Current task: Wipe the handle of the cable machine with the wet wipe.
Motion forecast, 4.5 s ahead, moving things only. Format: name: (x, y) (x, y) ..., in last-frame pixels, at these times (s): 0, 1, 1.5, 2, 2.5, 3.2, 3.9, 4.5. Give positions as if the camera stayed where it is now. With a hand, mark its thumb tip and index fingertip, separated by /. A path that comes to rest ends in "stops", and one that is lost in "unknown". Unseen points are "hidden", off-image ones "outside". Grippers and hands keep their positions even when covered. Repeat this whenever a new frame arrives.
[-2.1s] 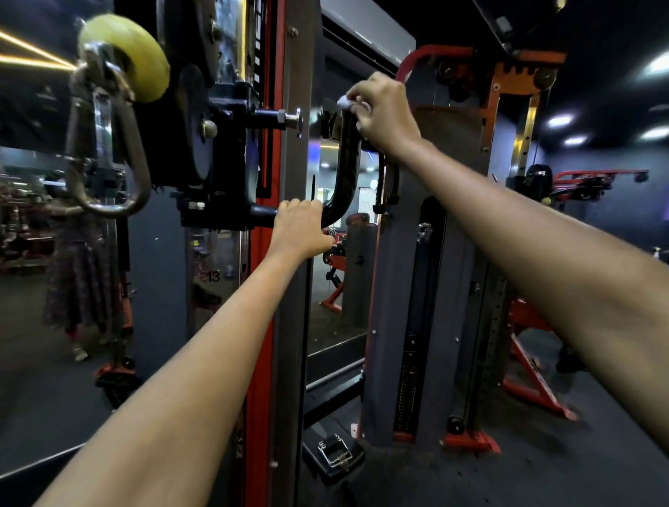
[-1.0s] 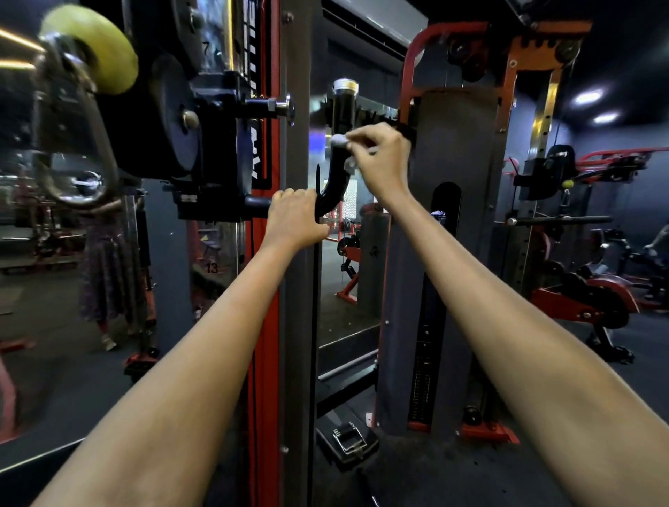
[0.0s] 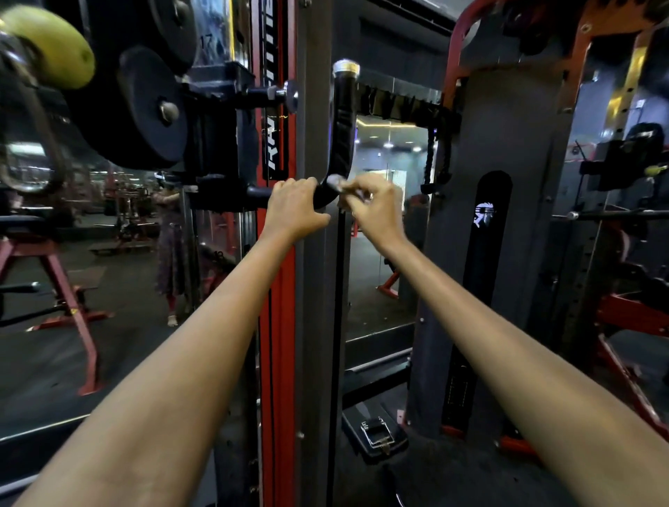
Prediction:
white wet wipe: (336, 183) (339, 187) (348, 134) (356, 81) (367, 122) (345, 167) (305, 226) (321, 196)
left hand: (326, 210)/(313, 191) (328, 209)/(314, 195) (322, 174)/(314, 187) (320, 164)/(324, 198) (310, 173)/(317, 200) (322, 174)/(307, 199) (291, 183)/(287, 198) (289, 183)/(286, 196)
right hand: (343, 194)/(341, 188) (353, 191)/(346, 183) (364, 153)/(355, 142) (367, 98)/(358, 86) (381, 127)/(375, 115) (360, 172)/(356, 167) (322, 225)/(317, 217) (328, 210)/(327, 205)

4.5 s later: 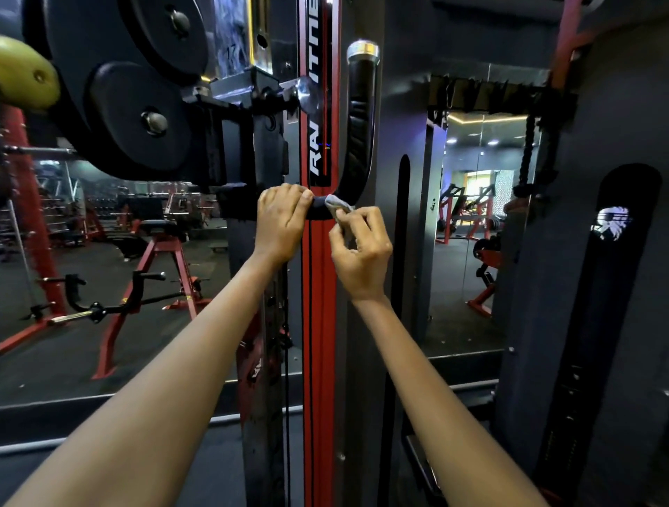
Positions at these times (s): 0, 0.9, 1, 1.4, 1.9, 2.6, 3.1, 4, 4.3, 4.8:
white wet wipe: (336, 204) (385, 76) (375, 71) (385, 108) (369, 170) (370, 175) (357, 119) (311, 198) (274, 208) (271, 200)
left hand: (303, 190)/(309, 204) (307, 192)/(310, 204) (307, 190)/(309, 205) (310, 189)/(310, 207) (316, 189)/(317, 205) (312, 188)/(311, 203) (310, 187)/(314, 201) (277, 272)/(247, 226) stops
right hand: (344, 219)/(341, 214) (405, 95)/(392, 80) (397, 96)/(386, 74) (399, 110)/(391, 89) (381, 181)/(376, 160) (387, 172)/(378, 153) (378, 131)/(361, 117) (312, 194)/(315, 198) (280, 202)/(276, 207) (275, 195)/(274, 194)

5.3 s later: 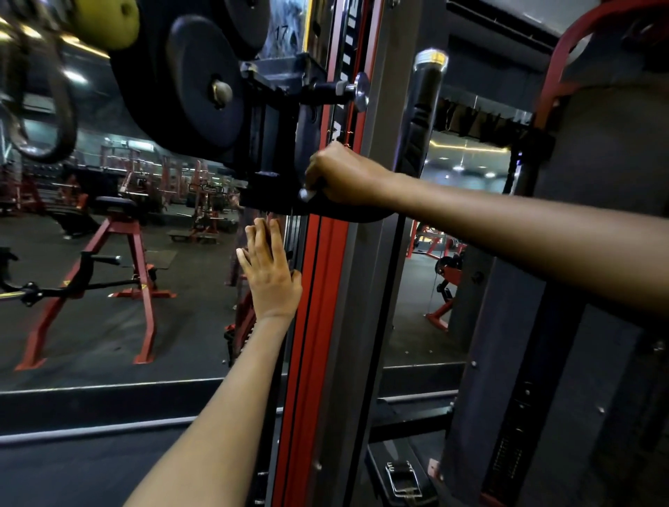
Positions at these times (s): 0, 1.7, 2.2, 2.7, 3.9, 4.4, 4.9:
white wet wipe: (306, 193) (312, 186) (306, 189) (300, 192) (321, 216) (362, 160) (407, 97)
right hand: (308, 193)/(318, 195) (324, 183)/(324, 177) unknown

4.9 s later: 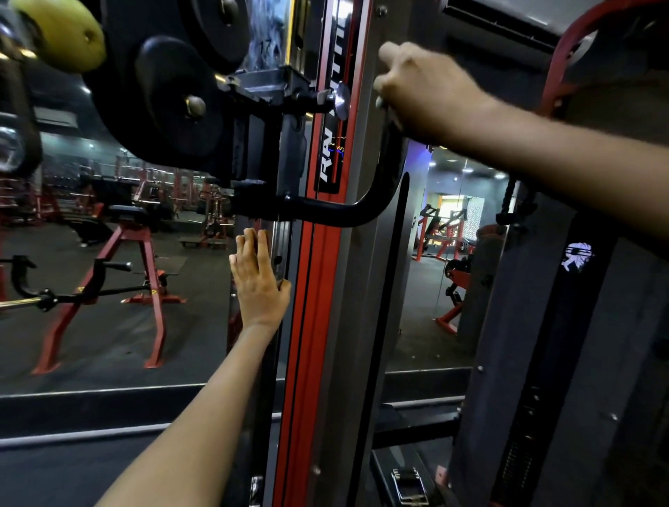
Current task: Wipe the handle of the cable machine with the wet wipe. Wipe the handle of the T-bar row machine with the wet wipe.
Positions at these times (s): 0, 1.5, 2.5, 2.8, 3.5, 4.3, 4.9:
white wet wipe: (383, 105) hidden (313, 225) (375, 219) (381, 194) (280, 391) outside
left hand: (281, 280)/(257, 230) (280, 281)/(259, 232) (279, 280)/(257, 233) (279, 278)/(255, 234) (277, 281)/(254, 235) (218, 395)/(206, 369) outside
right hand: (408, 82)/(401, 81) (322, 192)/(308, 199) (320, 233)/(327, 226) (385, 218)/(387, 209) (399, 205)/(391, 189) (300, 389)/(285, 388) outside

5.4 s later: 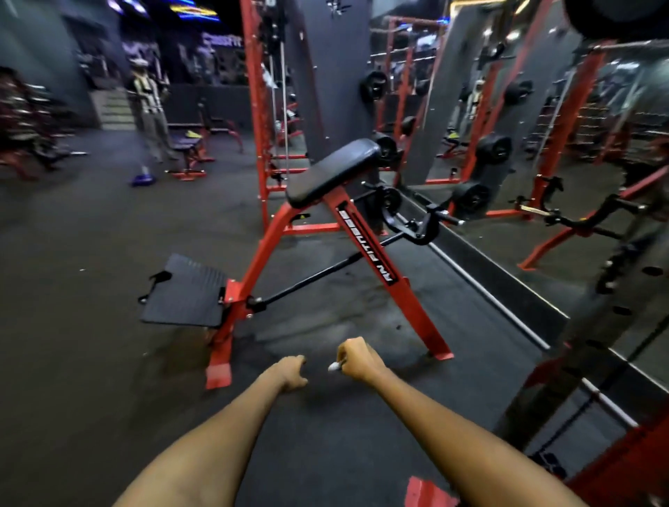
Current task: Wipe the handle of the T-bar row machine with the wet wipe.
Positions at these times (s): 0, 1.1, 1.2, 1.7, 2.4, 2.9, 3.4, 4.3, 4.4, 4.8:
white wet wipe: (334, 366) (337, 292) (345, 288) (385, 250) (426, 233) (436, 201) (428, 205) (440, 214) stops
left hand: (303, 378)/(299, 355) (311, 303)/(313, 295) (320, 293)/(322, 286) (364, 249)/(367, 246) (409, 226)/(411, 225) (427, 216)/(423, 212) (415, 214)/(414, 212) (440, 203)/(438, 209) stops
right hand: (328, 367)/(339, 363) (336, 293)/(346, 295) (344, 286)/(354, 289) (381, 250)/(389, 254) (426, 233)/(427, 234) (441, 202)/(438, 203) (431, 210)/(429, 208) (444, 216)/(440, 216) stops

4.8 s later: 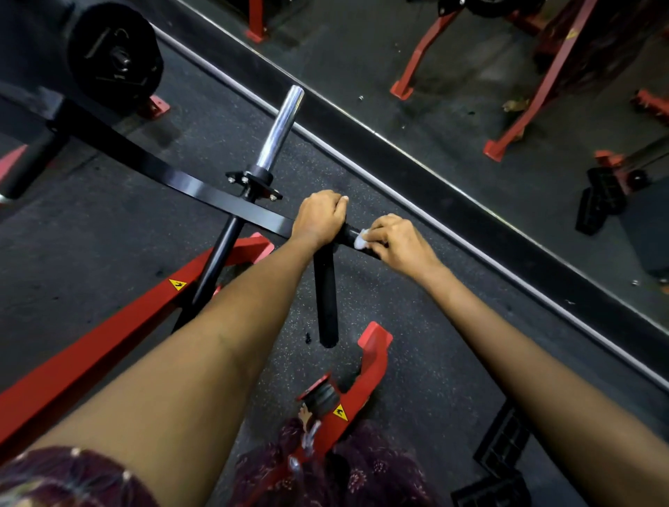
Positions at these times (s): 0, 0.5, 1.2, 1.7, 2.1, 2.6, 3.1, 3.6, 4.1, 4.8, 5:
white wet wipe: (362, 240) (377, 256) (354, 241) (355, 242) (369, 247) (369, 250) (379, 251) (436, 263) (394, 253) (440, 267) (444, 268)
left hand: (342, 194)/(336, 211) (341, 194)/(333, 215) (342, 224)/(336, 206) stops
right hand: (371, 247)/(365, 241) (391, 260)/(379, 259) (363, 248)/(357, 244) (365, 247)/(356, 244) (382, 241)/(370, 241) (378, 257)/(373, 254) (391, 266)/(385, 264) (446, 266)/(433, 262) (407, 249)/(392, 247) (451, 267)/(442, 262) (451, 277)/(442, 271)

